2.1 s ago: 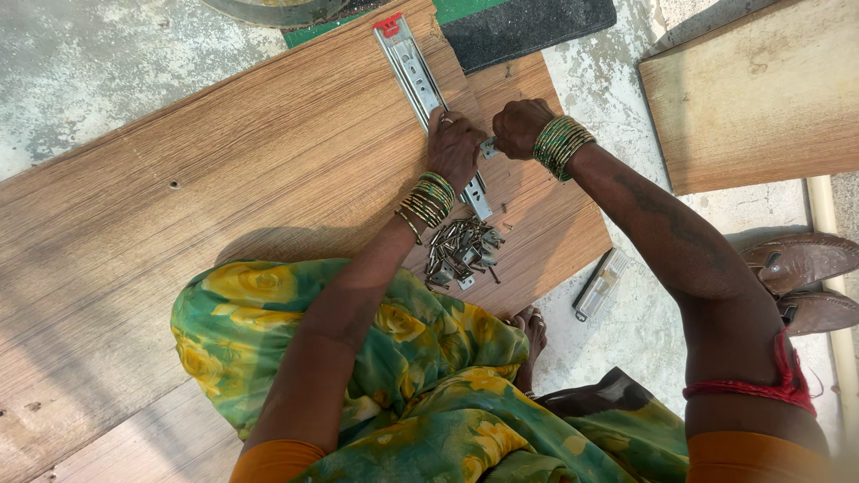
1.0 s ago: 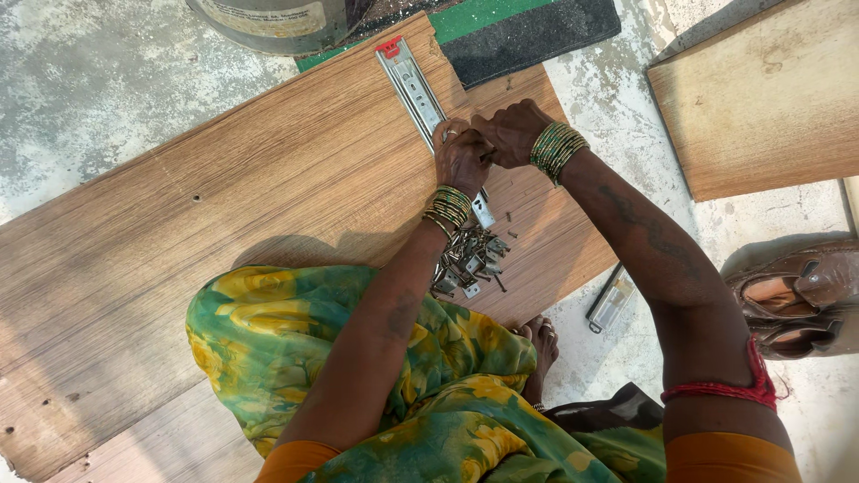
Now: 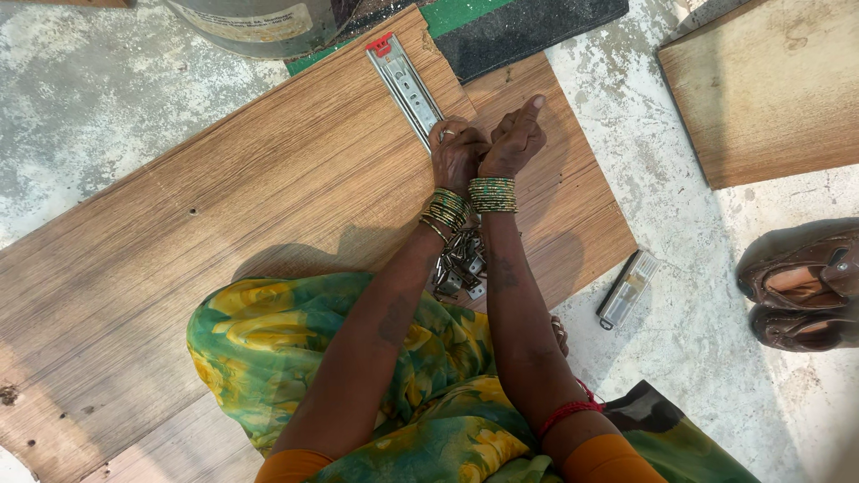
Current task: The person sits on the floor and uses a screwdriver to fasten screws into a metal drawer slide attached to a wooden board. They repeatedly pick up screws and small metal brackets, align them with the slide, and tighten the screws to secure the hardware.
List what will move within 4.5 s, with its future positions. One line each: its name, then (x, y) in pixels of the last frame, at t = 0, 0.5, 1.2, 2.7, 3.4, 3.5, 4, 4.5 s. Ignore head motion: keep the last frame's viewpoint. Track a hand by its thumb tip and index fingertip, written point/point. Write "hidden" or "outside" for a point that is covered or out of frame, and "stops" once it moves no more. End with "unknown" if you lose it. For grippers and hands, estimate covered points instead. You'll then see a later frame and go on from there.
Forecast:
right hand: (544, 98)/(515, 139) (516, 99)/(517, 145) (509, 100)/(513, 141) (503, 107)/(525, 137) (533, 107)/(509, 143) (534, 107)/(515, 145) (515, 120)/(528, 151) (522, 130)/(504, 137)

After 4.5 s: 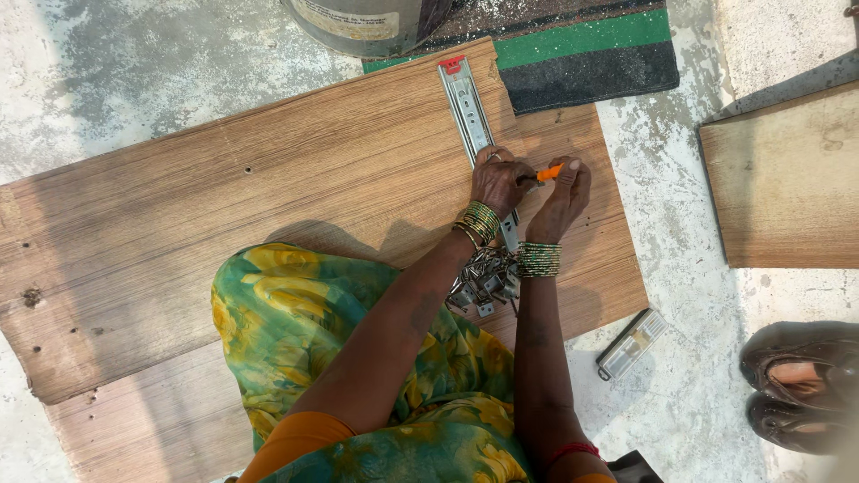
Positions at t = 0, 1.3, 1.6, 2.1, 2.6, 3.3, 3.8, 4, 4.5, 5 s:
left hand: (534, 181)/(531, 178) (525, 182)/(524, 179) (518, 179)/(520, 180) (525, 188)/(517, 190) (500, 189)/(497, 195) (503, 186)/(493, 195) (497, 183)/(492, 193) (485, 180)/(477, 186) (515, 182)/(507, 190) (524, 192)/(526, 187)
right hand: (572, 162)/(552, 167) (570, 156)/(545, 170) (576, 150)/(546, 179) (556, 146)/(542, 183) (549, 155)/(525, 171) (556, 157)/(524, 192) (516, 158)/(509, 189) (535, 168)/(538, 152) (567, 152)/(537, 180) (551, 149)/(559, 178)

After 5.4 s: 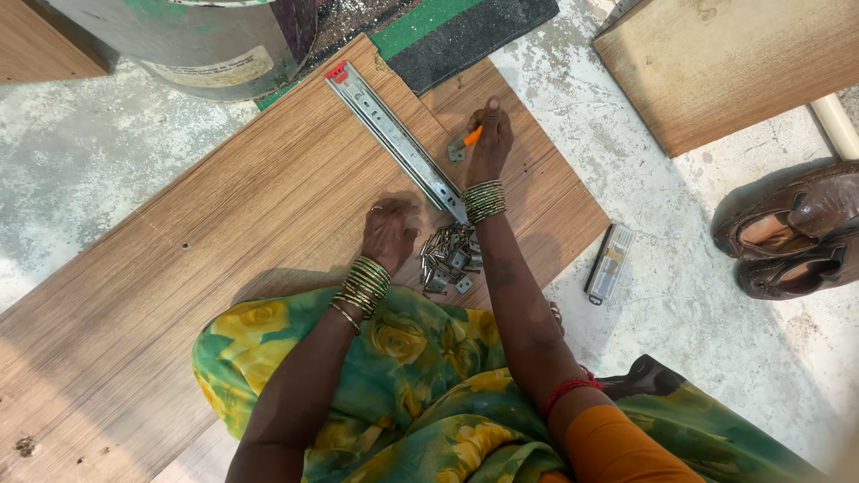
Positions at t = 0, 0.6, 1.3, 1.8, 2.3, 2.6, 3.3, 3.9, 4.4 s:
orange-handled screwdriver: (472, 137) (467, 155) (464, 157) (473, 159) (464, 156) (450, 167) (451, 168) (458, 163) (458, 165)
left hand: (416, 234)/(416, 209) (426, 203)/(428, 189) (423, 197)/(428, 184) (426, 199)/(428, 186) (445, 179)/(442, 177) (447, 179)/(445, 174) stops
right hand: (498, 105)/(479, 126) (500, 120)/(488, 158) (491, 120)/(480, 157) (467, 130)/(486, 165) (453, 132)/(476, 162) (467, 131)/(454, 154) (483, 119)/(472, 162) (476, 129)/(461, 161) (482, 118)/(477, 156)

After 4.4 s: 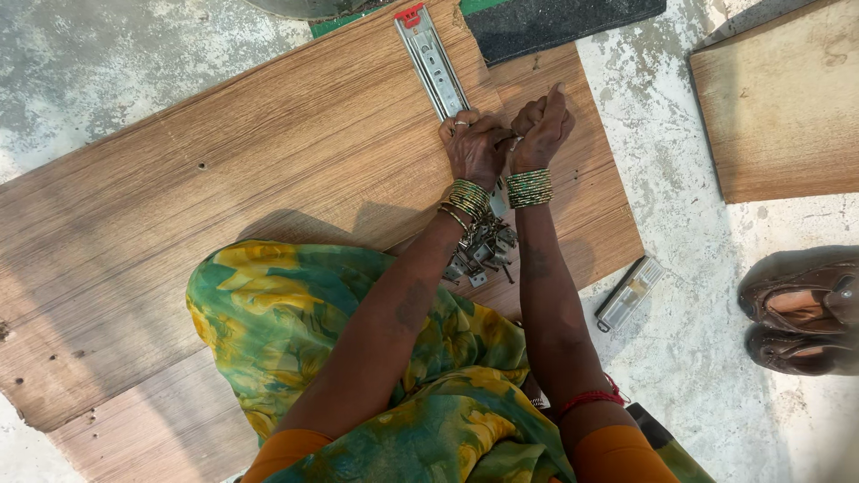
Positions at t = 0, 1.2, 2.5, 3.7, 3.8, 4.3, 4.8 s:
orange-handled screwdriver: (523, 130) (542, 112) (542, 110) (535, 122) (535, 124) (524, 132) (520, 130)
left hand: (508, 142)/(509, 137) (487, 208)/(500, 180) (476, 190)/(498, 150) (508, 140)/(509, 138) stops
right hand: (564, 84)/(546, 125) (552, 78)/(550, 120) (554, 77)/(549, 118) (533, 92)/(551, 129) (534, 93)/(551, 130) (545, 107)/(532, 112) (548, 89)/(539, 134)

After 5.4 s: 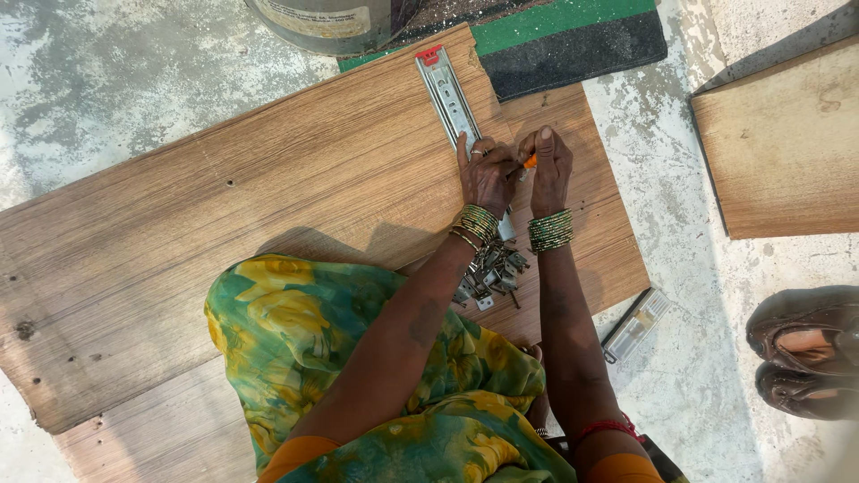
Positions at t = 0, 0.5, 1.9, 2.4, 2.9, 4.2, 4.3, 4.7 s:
orange-handled screwdriver: (529, 162) (522, 160) (547, 160) (540, 160) (547, 158) (531, 159) stops
left hand: (516, 168)/(521, 170) (516, 163)/(518, 168) (455, 227)/(455, 207) (496, 204)/(500, 166) (506, 213)/(513, 167) (503, 180)/(510, 171) (508, 178)/(510, 175) (512, 174)/(508, 176)
right hand: (551, 130)/(531, 154) (559, 132)/(544, 157) (601, 129)/(577, 149) (583, 129)/(568, 163) (584, 124)/(573, 159) (537, 139)/(551, 169) (528, 140)/(542, 167) (532, 129)/(534, 160)

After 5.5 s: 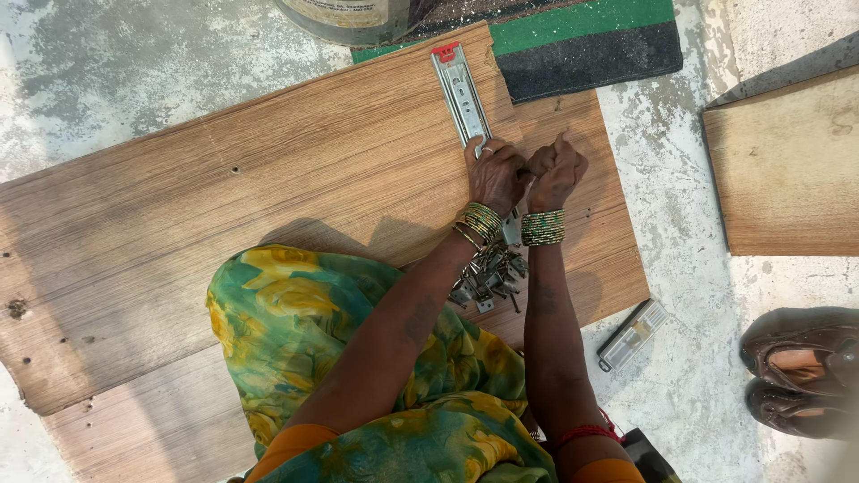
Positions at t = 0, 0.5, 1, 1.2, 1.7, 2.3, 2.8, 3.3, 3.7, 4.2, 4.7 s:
right hand: (568, 132)/(561, 168) (553, 133)/(541, 162) (575, 136)/(548, 165) (563, 139)/(545, 170) (553, 137)/(557, 167) (575, 134)/(549, 160) (554, 144)/(564, 172) (564, 137)/(550, 141) (575, 133)/(560, 163) (542, 148)/(553, 168) (563, 141)/(544, 152)

